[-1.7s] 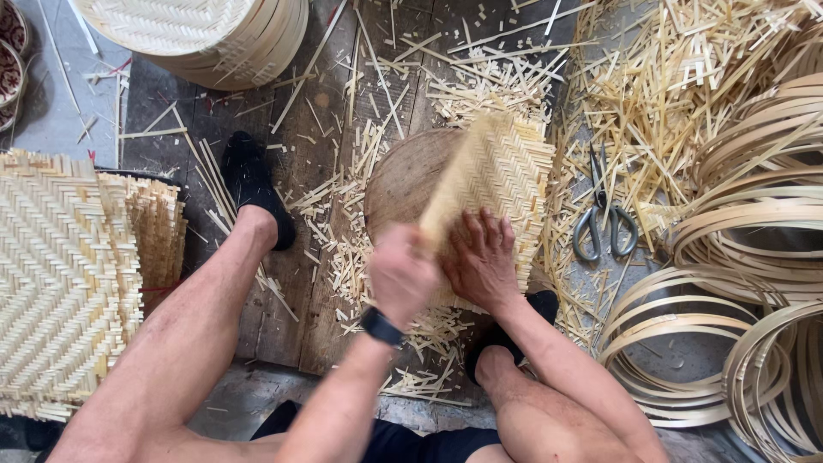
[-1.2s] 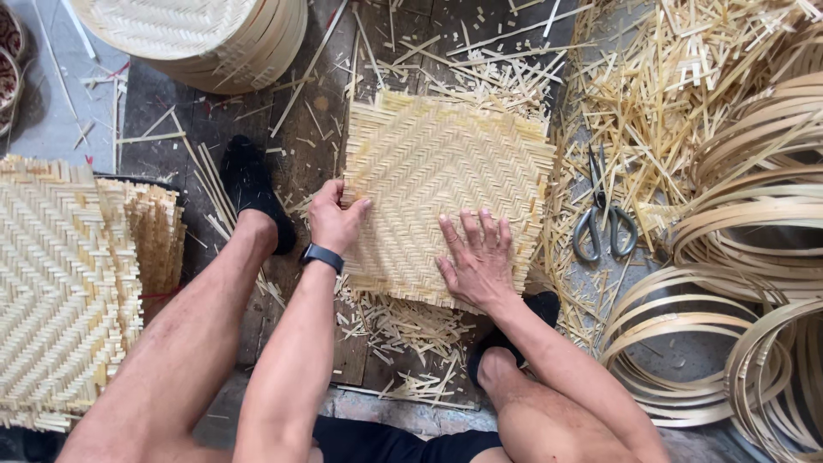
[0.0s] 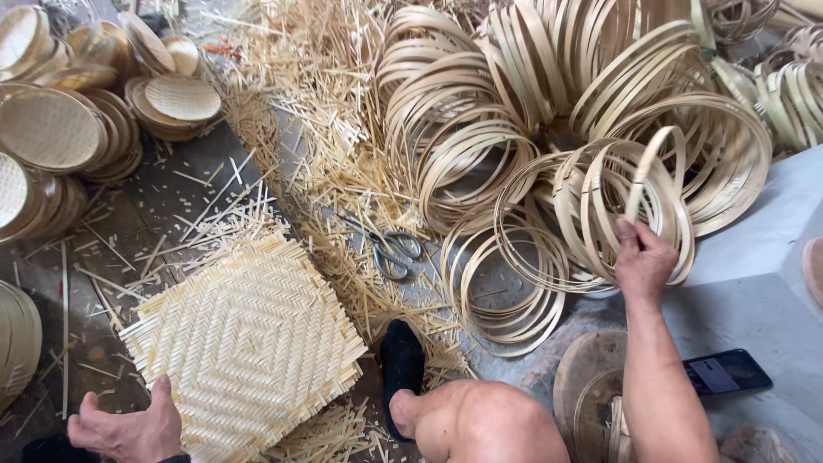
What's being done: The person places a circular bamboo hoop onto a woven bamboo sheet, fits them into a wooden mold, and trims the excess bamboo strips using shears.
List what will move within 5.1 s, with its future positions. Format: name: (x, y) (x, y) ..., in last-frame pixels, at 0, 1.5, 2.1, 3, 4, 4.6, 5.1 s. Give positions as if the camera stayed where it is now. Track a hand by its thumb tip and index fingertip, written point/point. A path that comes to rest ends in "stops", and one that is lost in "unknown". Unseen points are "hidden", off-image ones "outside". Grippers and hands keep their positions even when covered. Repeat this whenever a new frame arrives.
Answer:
circular bamboo hoop: (656, 206) (252, 317) (280, 354) (261, 329) (248, 301) (246, 338) (249, 339)
left hand: (164, 384)/(101, 405) (121, 364)/(144, 376) (186, 363)/(218, 369) (138, 370)/(167, 385) (148, 383)/(179, 399) (126, 385)/(149, 395) (172, 386)/(160, 386)
right hand: (620, 219)/(621, 218) (316, 241)/(299, 216) (229, 321)/(274, 281) (303, 224)/(315, 237) (327, 227)/(323, 253) (309, 246)/(321, 273) (314, 300)/(317, 290)

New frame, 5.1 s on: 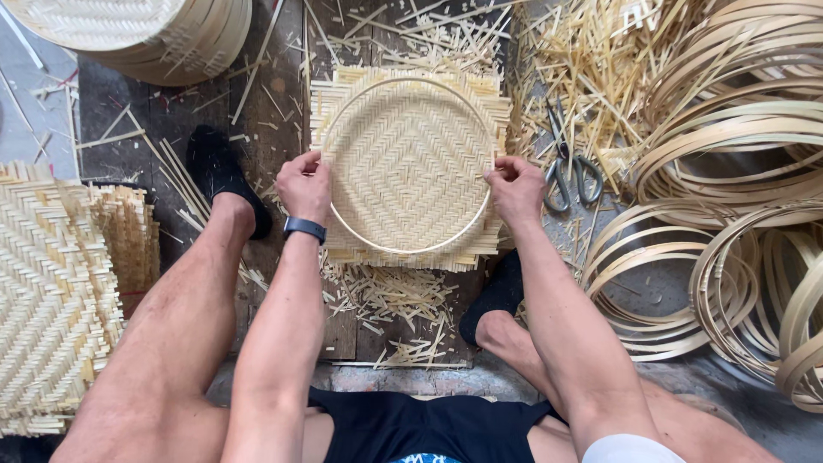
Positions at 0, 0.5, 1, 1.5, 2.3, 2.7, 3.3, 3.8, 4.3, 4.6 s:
woven bamboo sheet: (408, 167) (408, 167) (408, 167) (408, 167) (419, 163) (426, 155) (422, 183) (420, 192) (417, 194) (416, 200)
circular bamboo hoop: (409, 165) (411, 165) (411, 170) (412, 174) (425, 184) (427, 184) (421, 193) (419, 198) stops
left hand: (326, 157)/(317, 150) (334, 178)/(322, 168) (337, 188)/(323, 177) (339, 195)/(331, 189) (420, 106)/(419, 82) (414, 99)/(418, 93) (428, 103)/(405, 125) (422, 105)/(404, 124) (380, 83)/(379, 84) (357, 131)/(358, 153)
right hand: (487, 172)/(494, 164) (490, 170)/(496, 161) (490, 168)/(498, 160) (488, 171)/(496, 164) (395, 249)/(387, 206) (395, 202)/(396, 174) (474, 109)/(473, 119) (478, 124)/(473, 156) (395, 83)/(397, 94) (370, 112)/(388, 117)

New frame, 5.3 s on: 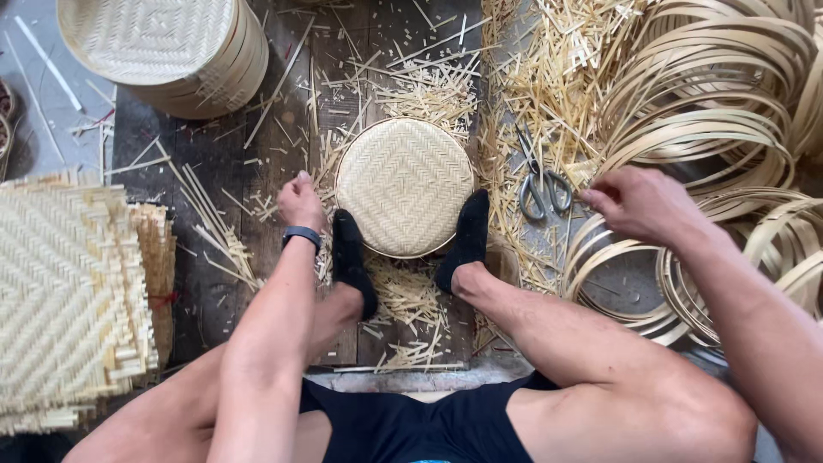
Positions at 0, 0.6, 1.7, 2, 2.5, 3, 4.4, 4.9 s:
woven bamboo sheet: (404, 186) (403, 209) (423, 202) (419, 195) (417, 197) (418, 196) (415, 202) (417, 202)
circular bamboo hoop: (404, 188) (403, 209) (422, 204) (419, 196) (417, 198) (418, 196) (415, 202) (417, 203)
metal shears: (538, 176) (538, 176) (540, 194) (539, 226) (502, 201) (507, 203) (510, 191) (498, 184)
left hand: (304, 173)/(305, 185) (315, 193)/(333, 196) (463, 206)/(429, 159) (459, 216)/(449, 168) (458, 219)/(450, 171) (444, 234)/(459, 188) (446, 238)/(437, 188) (432, 251)/(442, 198)
right hand: (583, 198)/(593, 195) (481, 185)/(464, 191) (538, 233)/(556, 220) (521, 254)/(539, 255) (501, 214)/(517, 228) (519, 215)/(524, 221) (507, 203)/(529, 202) (505, 207)/(525, 195)

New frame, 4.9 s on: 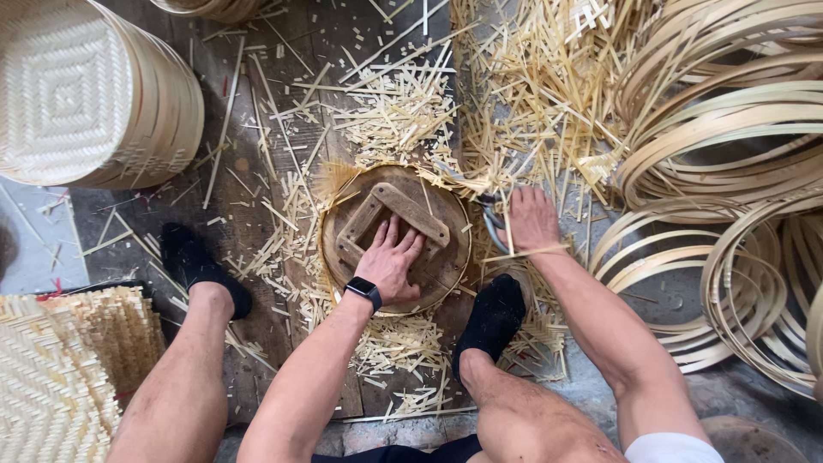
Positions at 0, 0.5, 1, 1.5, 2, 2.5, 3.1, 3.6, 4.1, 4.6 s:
metal shears: (484, 199) (470, 210) (462, 197) (459, 199) (451, 197) (459, 195) (484, 210) (491, 210) (488, 215) (505, 161)
left hand: (416, 290)/(420, 228) (448, 241)/(386, 200) (438, 262)/(403, 202) (430, 282)/(421, 215) (437, 229)/(386, 214) (445, 253)/(403, 216) (429, 290)/(413, 231) (412, 303)/(420, 243) (388, 304)/(417, 258) (402, 291)/(413, 261)
right hand: (500, 218)/(521, 201) (480, 216)/(511, 208) (476, 210)/(493, 193) (487, 209)/(489, 195) (482, 208)/(489, 188) (486, 207)/(495, 201) (506, 224)/(514, 213) (511, 212)/(520, 208) (502, 217)/(522, 219) (504, 179)/(524, 187)

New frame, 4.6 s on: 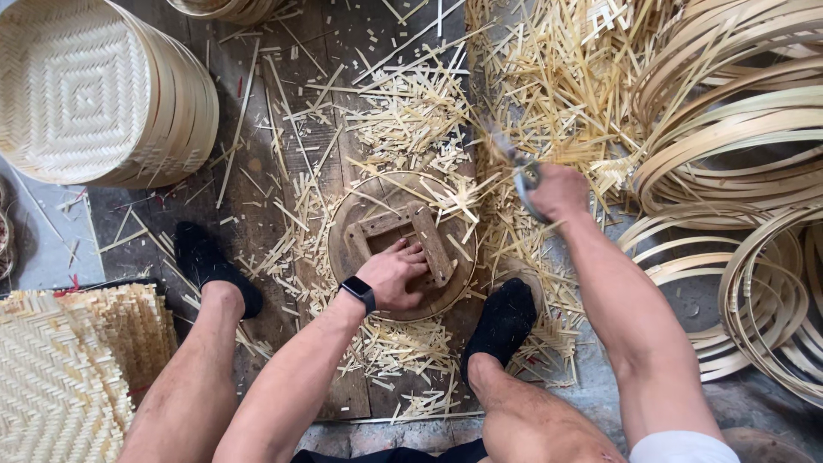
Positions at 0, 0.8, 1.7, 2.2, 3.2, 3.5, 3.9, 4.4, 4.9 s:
woven bamboo sheet: (403, 244) hidden hidden hidden hidden hidden (412, 204) (307, 172) (392, 215)
circular bamboo hoop: (403, 244) (411, 240) (407, 243) (401, 246) (410, 224) (408, 230) (423, 212) (307, 172) (392, 215)
round wooden mold: (403, 244) (409, 245) (406, 244) (401, 247) (411, 224) (409, 230) (433, 213) (495, 261) hidden
metal shears: (519, 165) (565, 185) stops
left hand: (413, 293)/(424, 264) (434, 107)/(429, 116) (390, 170)/(378, 182) (341, 214)/(335, 217) (393, 291)/(387, 295) (373, 280)/(371, 284) (374, 263)/(360, 233) (217, 200)/(242, 200) (316, 169)/(299, 168)
right hand: (518, 182)/(538, 191) (473, 241)/(484, 235) (472, 254)/(479, 254) (467, 260)/(474, 260) (480, 243)/(485, 243) (474, 240)/(487, 227) (446, 211)/(423, 196) (557, 262)/(528, 236) (503, 274)/(495, 277)

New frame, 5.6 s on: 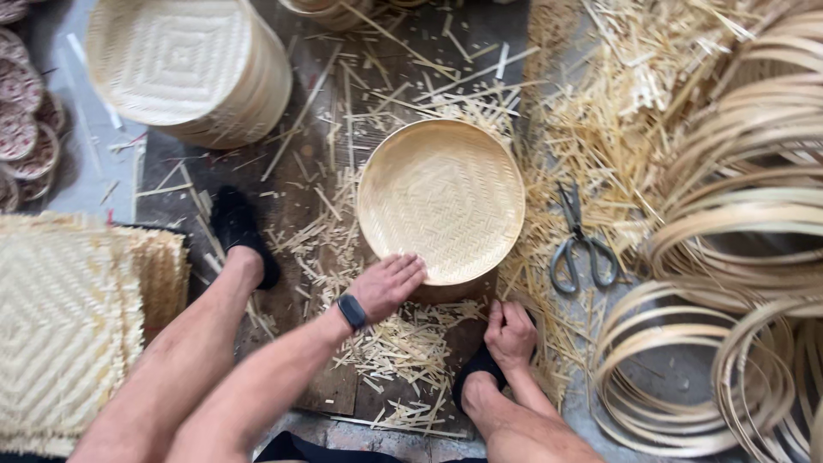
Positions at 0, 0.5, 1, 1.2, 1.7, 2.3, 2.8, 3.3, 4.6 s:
woven bamboo sheet: (441, 202) (156, 47) (163, 47) (163, 60) stops
circular bamboo hoop: (441, 202) (156, 47) (163, 47) (163, 60) stops
woven bamboo sheet: (58, 328) (58, 328) (58, 328) (58, 328) (1, 305) (55, 313) (48, 324) (426, 242) (463, 219)
left hand: (404, 283)/(427, 265) (211, 121)/(224, 100) (218, 122)/(221, 98) (197, 152)/(149, 106) (36, 281)/(45, 270) (171, 331)/(79, 301) outside (406, 331)/(430, 311) (420, 262)/(413, 275)
right hand: (496, 302)/(498, 313) (497, 301)/(501, 307) (499, 299)/(503, 305) (501, 300)/(505, 305) (496, 294)/(501, 298) (495, 300)/(500, 303) (493, 300)/(497, 303) (512, 271)/(510, 269) (434, 274)/(443, 233)

